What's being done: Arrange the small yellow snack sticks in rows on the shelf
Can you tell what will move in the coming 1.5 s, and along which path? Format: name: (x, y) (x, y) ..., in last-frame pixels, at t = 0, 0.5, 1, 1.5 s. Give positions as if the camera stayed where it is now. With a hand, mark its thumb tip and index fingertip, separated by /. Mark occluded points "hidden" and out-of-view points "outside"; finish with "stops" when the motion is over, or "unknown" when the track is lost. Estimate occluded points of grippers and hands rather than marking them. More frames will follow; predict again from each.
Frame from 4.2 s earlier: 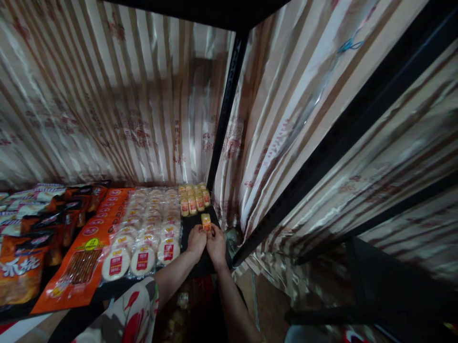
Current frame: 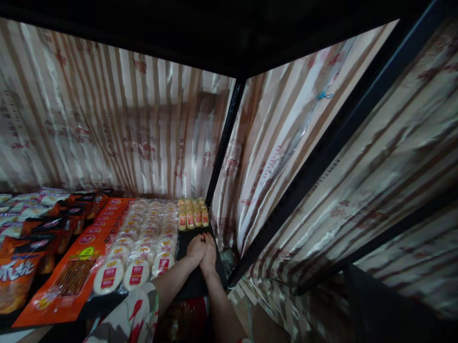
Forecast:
right hand: (205, 244)/(203, 233) (203, 255)/(200, 245) (201, 269)/(196, 260) (195, 286)/(190, 275)

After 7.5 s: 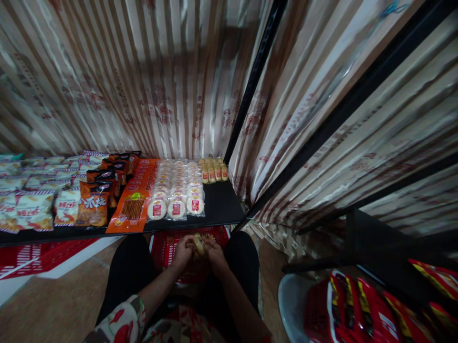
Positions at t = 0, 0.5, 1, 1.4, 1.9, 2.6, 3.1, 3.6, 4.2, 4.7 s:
small yellow snack stick: (199, 246) (208, 244) (211, 241) (212, 238) (212, 236) (214, 232) (213, 227) (214, 224) (220, 217) (221, 207)
left hand: (191, 245)/(195, 239) (197, 249)/(203, 238) (203, 246)/(205, 241) (206, 242)/(206, 239) (207, 238)/(207, 237) (208, 234)/(207, 228) (209, 222)/(208, 218) (210, 217)/(211, 215) (216, 209)/(217, 208) (213, 210)/(217, 205)
right hand: (202, 245)/(201, 242) (213, 239)/(210, 237) (214, 234)/(213, 236) (218, 226)/(216, 234) (218, 225)/(215, 231) (224, 222)/(220, 229) (221, 225)/(216, 230) (222, 226)/(218, 222) (219, 224)/(221, 216) (220, 214)/(223, 209)

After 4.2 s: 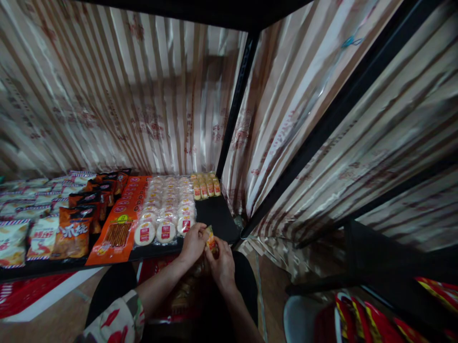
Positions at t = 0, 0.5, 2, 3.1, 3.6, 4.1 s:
small yellow snack stick: (210, 239) (212, 227) (204, 203) (201, 195) stops
left hand: (206, 231)/(207, 228) (203, 231)/(207, 225) (206, 217)/(210, 210) (202, 207)/(203, 202) stops
right hand: (210, 247)/(212, 238) (211, 235)/(214, 229) (207, 212)/(205, 206) (205, 205)/(203, 198) stops

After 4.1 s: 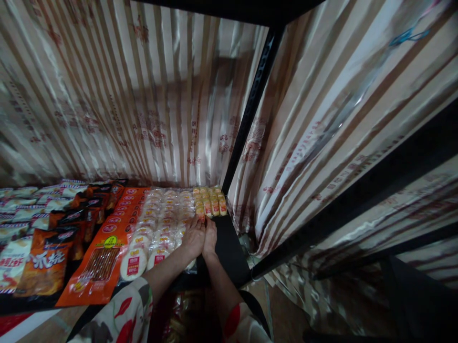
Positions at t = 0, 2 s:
left hand: (202, 230)/(205, 225) (212, 315)/(220, 295)
right hand: (206, 227)/(205, 216) (214, 291)/(207, 280)

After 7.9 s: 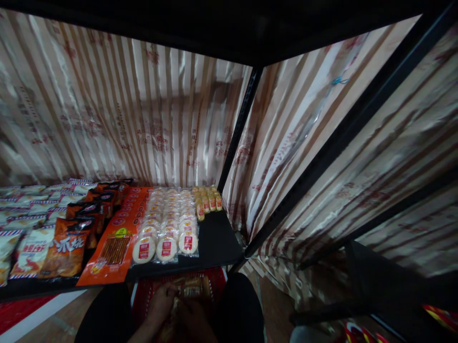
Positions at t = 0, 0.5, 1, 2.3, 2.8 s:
small yellow snack stick: (175, 305) (182, 300) (190, 296) (198, 290) (202, 287)
left hand: (172, 288)/(177, 295) (182, 285)/(184, 291) (189, 291)/(190, 286) (193, 277)/(192, 272) (193, 280)/(193, 274)

